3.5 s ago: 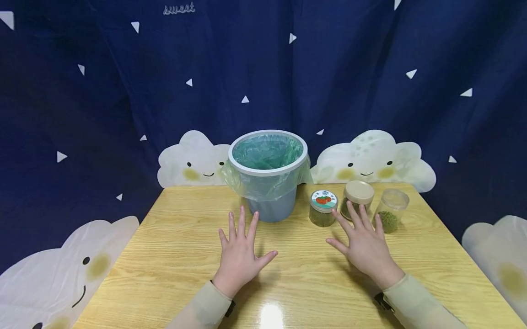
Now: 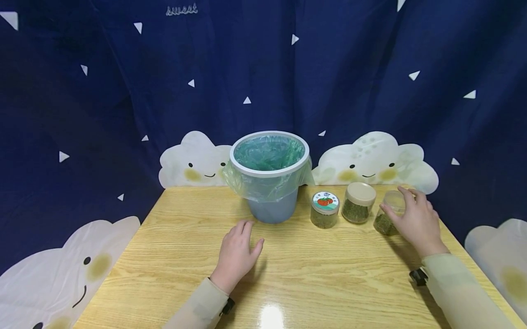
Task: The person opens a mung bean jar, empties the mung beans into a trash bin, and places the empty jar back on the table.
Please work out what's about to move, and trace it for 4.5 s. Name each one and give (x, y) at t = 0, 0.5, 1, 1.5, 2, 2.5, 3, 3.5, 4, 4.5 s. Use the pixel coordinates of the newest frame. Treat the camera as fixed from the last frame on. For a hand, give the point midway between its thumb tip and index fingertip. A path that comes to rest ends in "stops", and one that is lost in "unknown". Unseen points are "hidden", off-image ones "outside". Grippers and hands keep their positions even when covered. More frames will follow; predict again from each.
clear plastic jar with mung beans: (391, 213) (391, 213) (390, 212) (389, 214) (379, 211) (359, 215) (342, 225) (328, 233) (316, 238) (310, 244)
clear plastic jar lid: (396, 199) (396, 199) (395, 200) (396, 199) (386, 196) (365, 200) (346, 211) (331, 220) (321, 225) (313, 234)
left hand: (261, 231) (262, 232) (262, 232) (262, 231) (264, 229) (263, 224) (277, 230) (293, 235) (304, 242) (310, 249)
right hand: (393, 196) (391, 197) (391, 197) (392, 195) (382, 193) (359, 198) (340, 209) (325, 217) (313, 223) (305, 231)

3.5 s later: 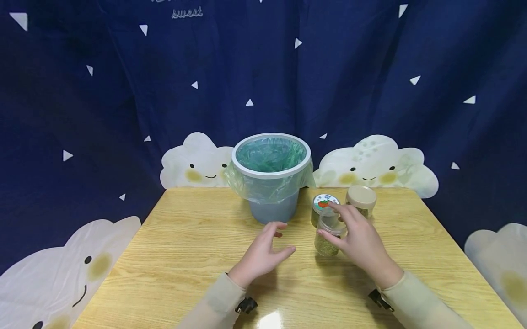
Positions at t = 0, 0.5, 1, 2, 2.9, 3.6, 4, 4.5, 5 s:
clear plastic jar with mung beans: (329, 234) (318, 239) (311, 245) (309, 247) (311, 247) (311, 248) (312, 249) (312, 249) (313, 253)
clear plastic jar lid: (333, 221) (323, 226) (315, 235) (315, 238) (323, 236) (325, 237) (326, 238) (325, 238) (327, 243)
left hand: (294, 236) (306, 243) (311, 251) (315, 256) (310, 254) (312, 256) (313, 257) (313, 257) (314, 262)
right hand: (326, 218) (314, 225) (306, 233) (306, 236) (314, 233) stops

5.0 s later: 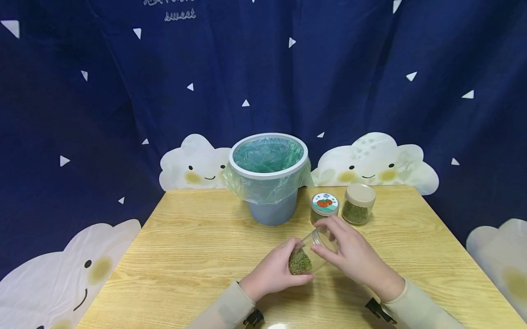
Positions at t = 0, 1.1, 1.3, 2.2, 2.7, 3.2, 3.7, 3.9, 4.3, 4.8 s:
left hand: (312, 262) (309, 266) (310, 266) (310, 274) (306, 266) (306, 266) (306, 268) (306, 268) (305, 266) (303, 264)

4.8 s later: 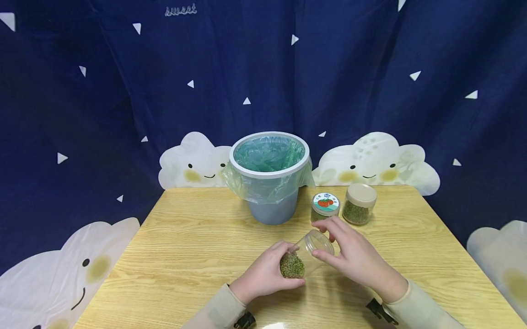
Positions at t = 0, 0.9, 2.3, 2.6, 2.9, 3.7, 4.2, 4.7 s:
right hand: (313, 238) (314, 242) (315, 239) (313, 240) (313, 242) (316, 250) (315, 247) (317, 242)

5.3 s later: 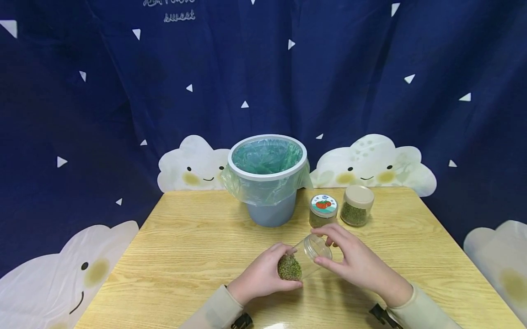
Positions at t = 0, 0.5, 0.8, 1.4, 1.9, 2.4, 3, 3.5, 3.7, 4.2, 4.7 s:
clear plastic jar lid: (318, 249) (317, 253) (318, 254) (318, 255) (316, 251) (317, 254) (318, 257) stops
right hand: (314, 245) (315, 251) (317, 252) (319, 256) (316, 251) (315, 251) (315, 255) (317, 257) (318, 259) (319, 262) (316, 255)

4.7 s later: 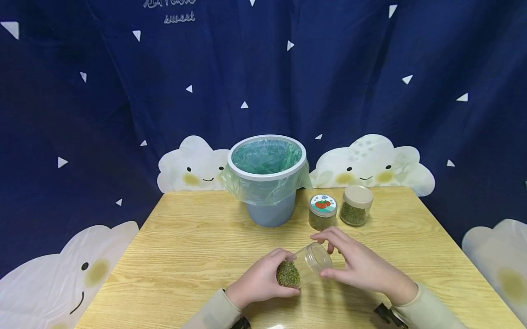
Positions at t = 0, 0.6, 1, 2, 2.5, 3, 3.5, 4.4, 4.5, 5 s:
clear plastic jar with mung beans: (301, 266) (302, 267) (302, 268) (302, 266) (302, 266) (302, 267) (300, 266) (295, 258) (295, 257) (291, 255)
clear plastic jar lid: (319, 258) (319, 260) (320, 261) (320, 258) (319, 258) (320, 261) (322, 259) (340, 248) (342, 249) (354, 250)
left hand: (300, 274) (300, 275) (300, 275) (300, 274) (300, 274) (300, 274) (299, 275) (295, 266) stops
right hand: (316, 254) (316, 257) (318, 261) (317, 256) (315, 255) (318, 261) (321, 258) (336, 246) (337, 246) (347, 247)

